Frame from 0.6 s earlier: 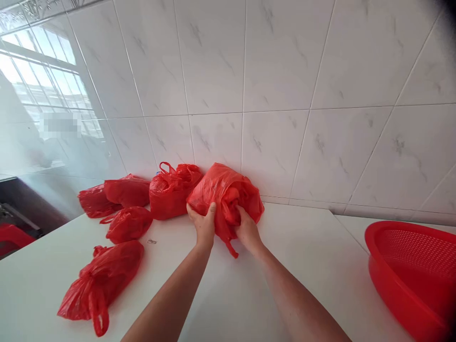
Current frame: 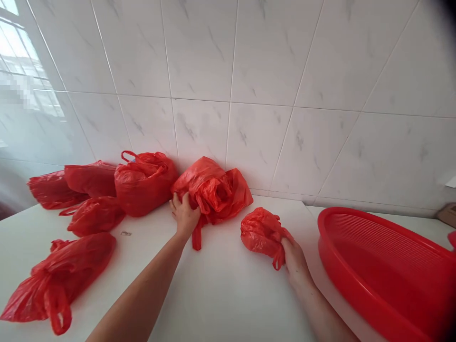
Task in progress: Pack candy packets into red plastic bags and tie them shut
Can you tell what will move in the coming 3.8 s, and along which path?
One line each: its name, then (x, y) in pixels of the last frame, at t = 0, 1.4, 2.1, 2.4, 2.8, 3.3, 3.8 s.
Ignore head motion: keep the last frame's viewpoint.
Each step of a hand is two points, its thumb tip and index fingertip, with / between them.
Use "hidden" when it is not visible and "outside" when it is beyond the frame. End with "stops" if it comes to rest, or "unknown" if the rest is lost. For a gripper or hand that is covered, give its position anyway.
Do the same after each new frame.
large red plastic bag stuffed with bags: (210, 192) (197, 200) stops
empty red plastic bag: (262, 234) (315, 236) (302, 241) (297, 238) (271, 253) (250, 251) (257, 251)
small crumpled red plastic bag: hidden (269, 210) (264, 200) (269, 199) (272, 209) stops
left hand: (199, 205)/(188, 193) (262, 202)/(262, 184) (269, 211)/(267, 201) (275, 220)/(277, 213) (265, 244)/(268, 235) (233, 241)/(234, 235) (227, 240)/(223, 243)
right hand: (277, 237)/(274, 238) (324, 245)/(325, 259) (312, 235)/(300, 233) (312, 233)/(297, 230) (288, 245)/(281, 256) (284, 257)/(280, 255) (296, 265)/(290, 251)

